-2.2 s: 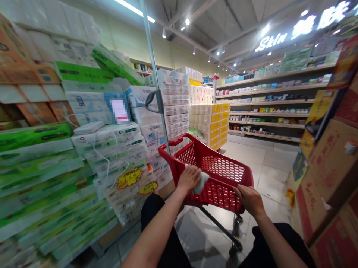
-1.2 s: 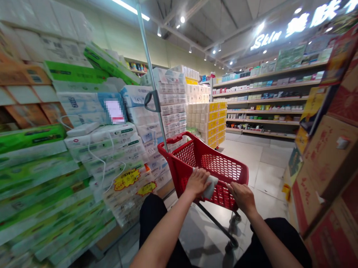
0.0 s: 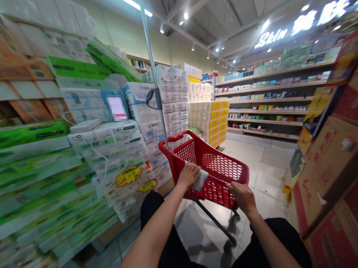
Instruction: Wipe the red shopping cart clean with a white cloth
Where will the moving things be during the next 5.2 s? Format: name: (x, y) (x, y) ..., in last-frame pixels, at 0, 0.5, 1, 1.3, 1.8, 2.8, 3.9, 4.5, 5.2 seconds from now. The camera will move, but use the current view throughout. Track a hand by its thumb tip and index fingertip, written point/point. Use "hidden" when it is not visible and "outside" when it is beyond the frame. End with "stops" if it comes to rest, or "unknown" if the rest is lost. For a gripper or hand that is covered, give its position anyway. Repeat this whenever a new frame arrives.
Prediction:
white cloth: (198, 179) (207, 182) (208, 182) (199, 180) (213, 187) (211, 188) (210, 193) (206, 185) (194, 180)
left hand: (202, 174)/(203, 170) (210, 175)/(209, 174) (209, 177)/(211, 171) (205, 170)/(201, 170) (216, 181)/(214, 178) (215, 178)/(214, 178) (215, 187)/(214, 185) (210, 181)/(210, 177) (200, 170)/(200, 169)
right hand: (229, 186)/(233, 191) (221, 180)/(223, 183) (225, 182)/(230, 183) (222, 182)/(227, 183) (223, 183)/(224, 184) (221, 184)/(220, 183) (217, 193)/(217, 193) (215, 190)/(216, 190) (211, 190)/(214, 190)

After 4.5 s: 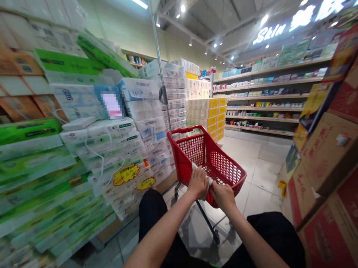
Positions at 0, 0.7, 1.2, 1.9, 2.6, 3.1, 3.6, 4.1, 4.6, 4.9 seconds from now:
red shopping cart: (205, 167) (205, 168) (205, 168) (202, 168) (210, 167) stops
white cloth: (204, 182) (193, 177) (209, 193) (201, 190) (208, 197) (201, 194) (210, 200) (201, 196) (213, 197) (203, 202)
left hand: (208, 178)/(209, 174) (199, 167)/(199, 166) (215, 186)/(215, 184) (206, 178)/(206, 179) (213, 189)/(210, 188) (205, 184)/(204, 188) (216, 192)/(213, 190) (203, 191)/(203, 188) (211, 187)/(214, 181) (200, 171)/(205, 171)
right hand: (213, 186)/(214, 187) (209, 186)/(213, 187) (217, 192)/(216, 192) (215, 195)/(223, 190) (216, 191)/(215, 189) (215, 195)/(220, 193) (219, 193)/(218, 194) (213, 193)/(216, 193) (223, 189)/(217, 180) (202, 188)/(202, 187)

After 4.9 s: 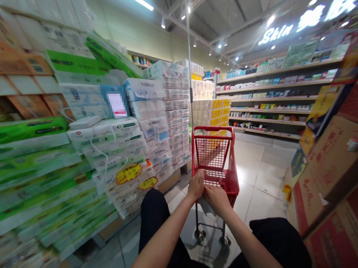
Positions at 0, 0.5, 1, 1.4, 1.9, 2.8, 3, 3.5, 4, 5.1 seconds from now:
red shopping cart: (215, 169) (214, 168) (213, 168) (214, 168) (209, 168) (208, 168) stops
white cloth: (205, 204) (225, 194) (216, 197) (230, 193) (214, 194) (220, 194) (223, 176) (230, 183) (229, 180) (219, 186)
left hand: (202, 173)/(208, 173) (216, 189)/(209, 186) (211, 193)/(208, 185) (214, 193)/(210, 187) (212, 191)/(209, 183) (210, 192)/(208, 185) (211, 193)/(208, 183) (211, 192)/(208, 183) (210, 194)/(206, 188) (204, 188)/(198, 186)
right hand: (205, 190)/(204, 189) (228, 188)/(227, 188) (213, 188)/(215, 189) (233, 185)/(230, 186) (212, 189)/(209, 182) (226, 186)/(224, 184) (232, 170)/(234, 170) (212, 190)/(211, 187) (228, 185)/(224, 183) (214, 189)/(216, 188)

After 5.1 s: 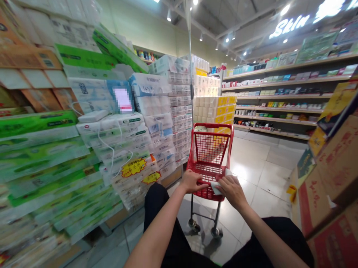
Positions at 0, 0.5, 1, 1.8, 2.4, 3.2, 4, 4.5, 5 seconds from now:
red shopping cart: (210, 165) (210, 165) (209, 165) (215, 168) (220, 168) stops
white cloth: (223, 184) (214, 187) (219, 175) (225, 168) (212, 173) (215, 172) (220, 170) (235, 161) (217, 173)
left hand: (207, 185)/(201, 183) (204, 178)/(203, 182) (203, 179)/(202, 184) (191, 176)/(189, 181) (202, 175)/(199, 178) (204, 182)/(201, 179) stops
right hand: (217, 187)/(219, 186) (214, 189)/(213, 187) (221, 173)/(220, 175) (227, 169)/(224, 168) (213, 173)/(212, 172) (212, 173)/(211, 170) (217, 171)/(216, 168) (234, 166)/(232, 160) (215, 175)/(213, 169)

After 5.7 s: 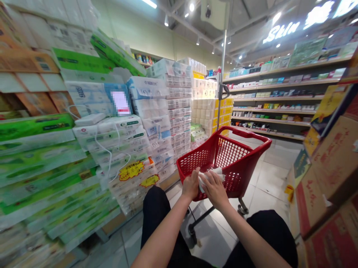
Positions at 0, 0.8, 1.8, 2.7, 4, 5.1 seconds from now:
red shopping cart: (220, 168) (222, 169) (219, 168) (213, 167) stops
white cloth: (209, 178) (214, 178) (213, 176) (227, 184) (229, 187) (217, 191)
left hand: (198, 181)/(200, 169) (201, 184)/(203, 171) (203, 191)/(199, 182) (200, 188)/(198, 181) (211, 188)/(212, 185) (206, 190)/(210, 180)
right hand: (205, 185)/(201, 175) (207, 183)/(202, 177) (212, 180)/(207, 173) (223, 190)/(221, 184) (217, 190)/(215, 183) (229, 189)/(223, 178)

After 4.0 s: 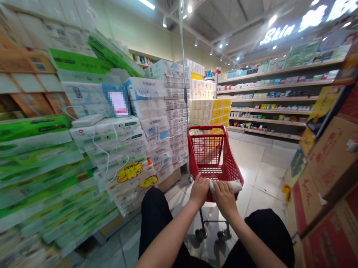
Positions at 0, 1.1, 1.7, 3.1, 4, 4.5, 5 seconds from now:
red shopping cart: (213, 167) (212, 167) (210, 167) (207, 170) (204, 171) (207, 169) (208, 168)
white cloth: (227, 187) (215, 191) (213, 188) (208, 174) (205, 173) (205, 173) (209, 180)
left hand: (209, 188)/(210, 185) (205, 190)/(208, 180) (220, 194)/(221, 189) (217, 183)/(216, 180) (218, 183)/(216, 178) (215, 182)/(213, 180) (222, 193)/(219, 187)
right hand: (215, 190)/(213, 183) (226, 189)/(221, 178) (234, 186)/(227, 179) (226, 184)/(228, 191) (231, 187)/(230, 194) (219, 195)/(221, 193) (223, 192)/(224, 190)

